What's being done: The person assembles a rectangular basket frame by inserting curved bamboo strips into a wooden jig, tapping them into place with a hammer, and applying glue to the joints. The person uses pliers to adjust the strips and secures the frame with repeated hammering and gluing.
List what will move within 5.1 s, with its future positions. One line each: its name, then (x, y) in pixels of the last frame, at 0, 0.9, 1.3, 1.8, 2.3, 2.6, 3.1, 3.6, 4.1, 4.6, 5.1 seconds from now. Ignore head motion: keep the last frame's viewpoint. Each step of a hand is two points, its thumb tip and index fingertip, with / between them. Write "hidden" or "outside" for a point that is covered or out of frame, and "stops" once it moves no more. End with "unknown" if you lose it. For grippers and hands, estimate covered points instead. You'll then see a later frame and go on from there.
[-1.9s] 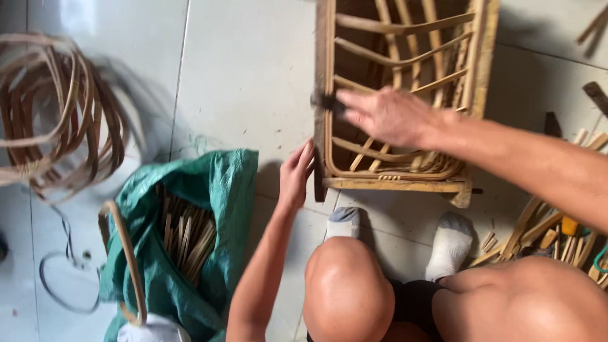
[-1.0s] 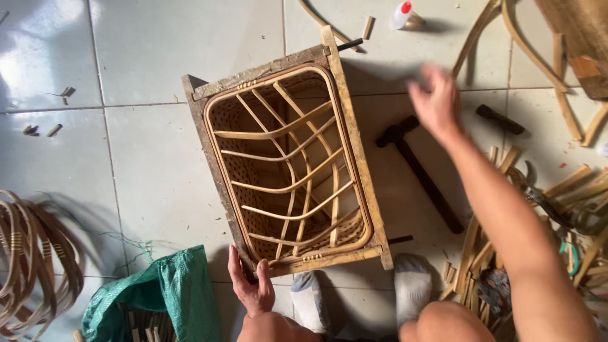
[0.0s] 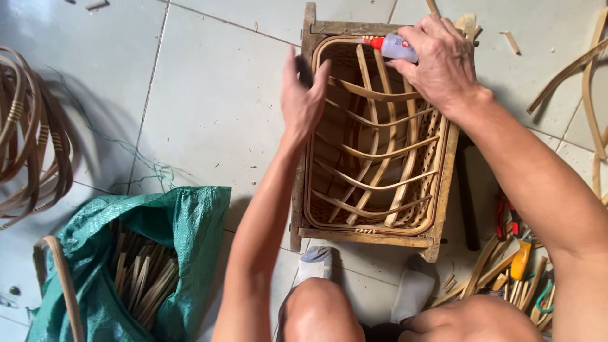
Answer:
glue bottle with red nozzle: (396, 48) (375, 26) (372, 24) (410, 30) (401, 41) (423, 44) (447, 48) (456, 45) (476, 49) (478, 102) (464, 103)
left hand: (323, 71)/(290, 51) (325, 60)/(298, 45) (324, 60)/(299, 44) (327, 60)/(301, 43) (326, 60)/(299, 43) (326, 60)/(300, 43) (327, 59)/(300, 44) (327, 59)/(299, 43) (327, 60)/(303, 46) (325, 57)/(309, 44) (328, 54)/(318, 46)
right hand: (390, 65)/(399, 41) (386, 31)/(389, 18) (388, 22)/(387, 8) (411, 37)/(419, 27) (408, 45)/(414, 35) (427, 49)/(435, 38) (448, 52)/(458, 43) (466, 47)/(473, 41) (482, 59)/(493, 45) (481, 100)/(479, 102) (477, 96)/(461, 108)

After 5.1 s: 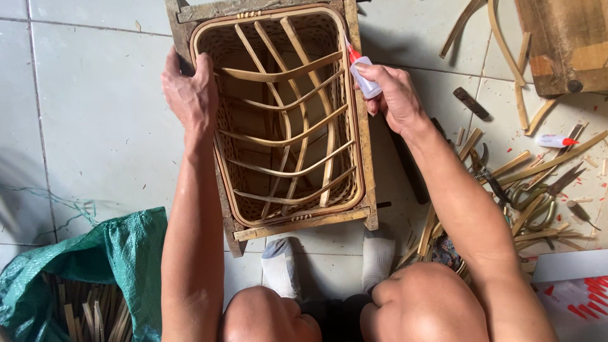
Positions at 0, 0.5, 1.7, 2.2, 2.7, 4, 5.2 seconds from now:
glue bottle with red nozzle: (364, 74) (372, 108) (374, 171) (380, 188) (392, 231) (397, 224) (370, 228)
left hand: (202, 57)/(191, 49) (202, 57)/(192, 49) (200, 49)/(197, 63) (202, 52)/(185, 66) unknown
right hand: (366, 69)/(359, 81) (374, 100)/(365, 113) (376, 167)/(367, 171) (381, 185)/(372, 189) (389, 229)/(382, 228) (398, 234)/(399, 211) (369, 235)/(369, 219)

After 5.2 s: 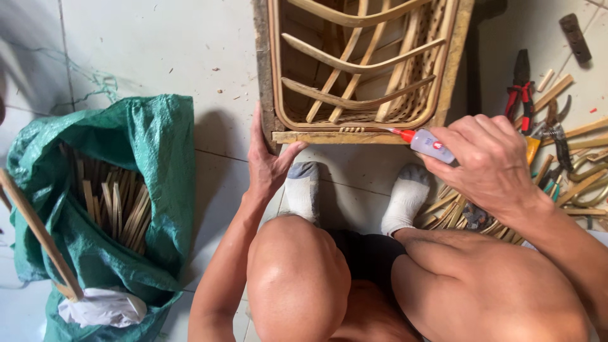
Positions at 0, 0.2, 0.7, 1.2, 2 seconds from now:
glue bottle with red nozzle: (428, 144) (406, 145) (389, 145) (369, 146) (323, 74)
right hand: (424, 153)/(432, 133) (405, 152)/(413, 133) (387, 153)/(393, 133) (366, 151)/(371, 135) (341, 76)/(325, 56)

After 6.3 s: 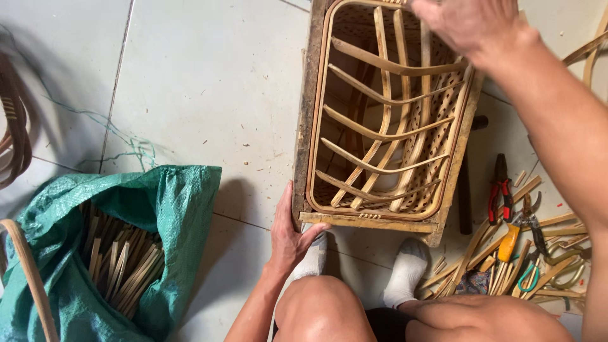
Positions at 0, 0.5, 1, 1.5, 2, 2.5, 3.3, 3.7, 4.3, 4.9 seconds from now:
glue bottle with red nozzle: hidden (411, 8) outside (440, 9) (453, 12) (479, 12) (503, 22) (516, 59) (486, 91) (477, 117)
left hand: (329, 226)/(290, 185) (328, 227)/(289, 185) (328, 226)/(289, 184) (327, 226)/(289, 184) (327, 226)/(289, 183) (324, 223)/(289, 181) (321, 220)/(286, 179) stops
right hand: (417, 21)/(435, 14) (413, 15)/(420, 4) (420, 5)/(438, 3) (446, 12)/(462, 10) (458, 19)/(470, 15) (485, 23)/(495, 15) (515, 32)/(523, 29) (499, 71)/(522, 62) (497, 83)/(477, 92) (488, 113)/(468, 122)

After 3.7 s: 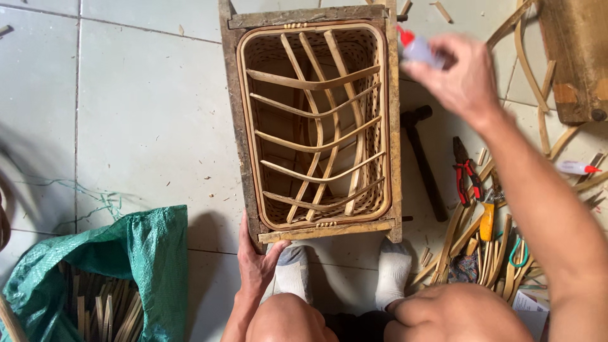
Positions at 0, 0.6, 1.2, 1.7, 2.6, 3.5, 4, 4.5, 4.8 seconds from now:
glue bottle with red nozzle: (420, 50) (404, 85) (402, 111) (407, 158) (404, 210) (404, 240) (419, 228) (421, 218) (425, 211)
right hand: (408, 65)/(427, 52) (408, 77)/(398, 87) (407, 106)/(398, 117) (409, 153)/(399, 158) (408, 208)/(399, 209) (405, 238)/(397, 238) (418, 236)/(425, 217) (423, 221)/(425, 208) (431, 222)/(431, 204)

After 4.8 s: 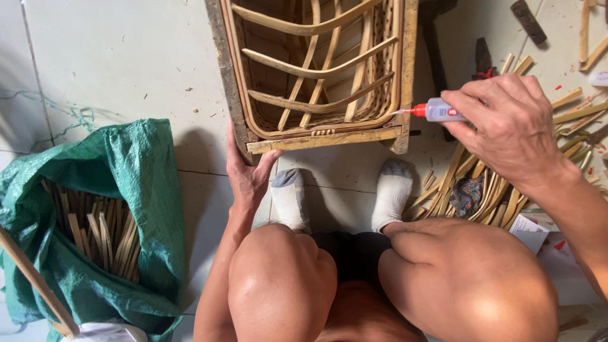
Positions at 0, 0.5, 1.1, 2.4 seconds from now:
glue bottle with red nozzle: (440, 110) (402, 137) (386, 140) (327, 147)
right hand: (445, 123)/(448, 99) (404, 146)/(408, 125) (385, 148)/(390, 128) (325, 156)/(327, 135)

